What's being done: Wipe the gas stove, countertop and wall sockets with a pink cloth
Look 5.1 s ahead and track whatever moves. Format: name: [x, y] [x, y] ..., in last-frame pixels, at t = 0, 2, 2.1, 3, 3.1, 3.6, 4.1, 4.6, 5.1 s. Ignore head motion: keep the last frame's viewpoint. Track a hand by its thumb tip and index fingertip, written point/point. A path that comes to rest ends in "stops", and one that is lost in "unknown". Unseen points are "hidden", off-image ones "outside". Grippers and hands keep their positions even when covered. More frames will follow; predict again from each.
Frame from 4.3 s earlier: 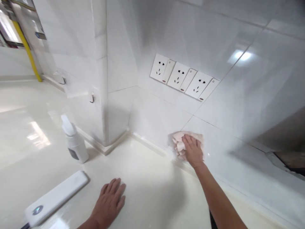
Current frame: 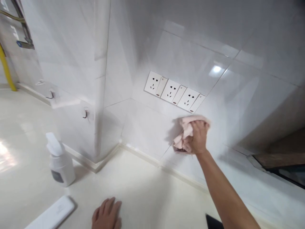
pink cloth: [189, 132] [151, 156] [153, 151] [168, 121] [176, 118] [171, 118] [175, 113] stops
right hand: [188, 132]/[190, 120] [148, 175]/[148, 147] [156, 173]/[166, 143] [230, 108]/[244, 95] [229, 108]/[243, 96] [226, 109]/[242, 96] stops

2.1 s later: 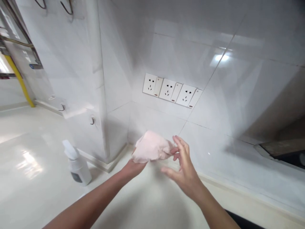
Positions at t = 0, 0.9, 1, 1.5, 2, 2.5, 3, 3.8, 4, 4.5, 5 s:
pink cloth: [155, 148] [167, 120] [175, 115] [171, 116] [174, 111] [175, 109] [173, 109] [169, 120] [170, 117] [168, 120] [170, 118]
right hand: [160, 168]/[167, 140] [229, 99]/[242, 84] [228, 99]/[241, 85] [226, 100]/[241, 86] [227, 101]/[240, 86] [227, 101]/[240, 86] [227, 101]/[241, 86] [227, 101]/[240, 86] [228, 101]/[240, 87] [225, 102]/[240, 86] [225, 101]/[240, 86]

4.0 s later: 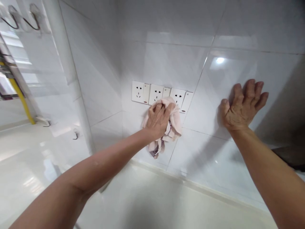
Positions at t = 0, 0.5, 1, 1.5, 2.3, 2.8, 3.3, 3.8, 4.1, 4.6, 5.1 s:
pink cloth: [163, 125] [161, 129] [163, 126] [166, 120] [170, 132] [165, 111] [159, 122] [160, 123] [162, 120] [161, 120] [162, 117]
left hand: [164, 122]/[173, 105] [162, 123]/[172, 110] [162, 122]/[173, 107] [170, 120]/[179, 104] [170, 126]/[180, 118] [164, 112]/[170, 99] [160, 119]/[168, 107] [157, 119]/[166, 109] [159, 116]/[168, 105] [157, 117]/[168, 106] [162, 115]/[168, 105]

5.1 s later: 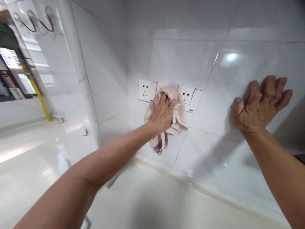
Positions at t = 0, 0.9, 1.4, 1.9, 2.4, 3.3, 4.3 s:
pink cloth: [168, 117] [163, 125] [164, 122] [171, 162] [160, 130] outside [150, 225]
left hand: [168, 114]/[174, 105] [166, 122]/[171, 117] [167, 118]/[173, 112] [169, 152]/[173, 144] [172, 135]/[174, 127] outside outside/[156, 225]

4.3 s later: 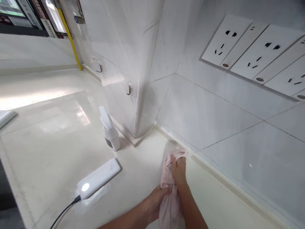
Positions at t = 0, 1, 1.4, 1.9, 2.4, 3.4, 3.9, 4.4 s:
pink cloth: [171, 186] [175, 188] [191, 182] [210, 161] [247, 98] [233, 112] [239, 105] [245, 104]
left hand: [173, 191]/[176, 188] [177, 195]/[180, 199] [173, 209]/[174, 189] [203, 179]/[199, 174] [250, 130]/[238, 135] [245, 135]/[235, 137] [252, 132]/[239, 134] [257, 132]/[245, 133]
right hand: [174, 154]/[172, 159] [177, 160]/[178, 161] [214, 174]/[201, 170] [239, 145]/[230, 138] [256, 84]/[248, 80] [243, 98]/[240, 85] [255, 88]/[250, 74] [266, 85]/[262, 69]

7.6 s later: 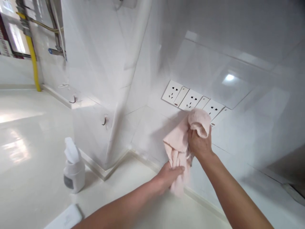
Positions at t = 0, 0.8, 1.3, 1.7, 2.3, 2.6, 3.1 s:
pink cloth: [184, 141] [180, 127] [179, 120] [178, 121] [174, 129] [176, 125] [172, 130]
left hand: [186, 168]/[184, 165] [183, 149]/[182, 147] [182, 142]/[182, 139] [180, 144]/[179, 141] [178, 149]/[178, 145] [179, 147]/[179, 144] [175, 152]/[176, 149]
right hand: [192, 123]/[186, 116] [182, 115]/[180, 107] [183, 107]/[181, 95] [181, 111]/[176, 98] [180, 114]/[173, 102] [184, 109]/[176, 96] [177, 119]/[172, 108]

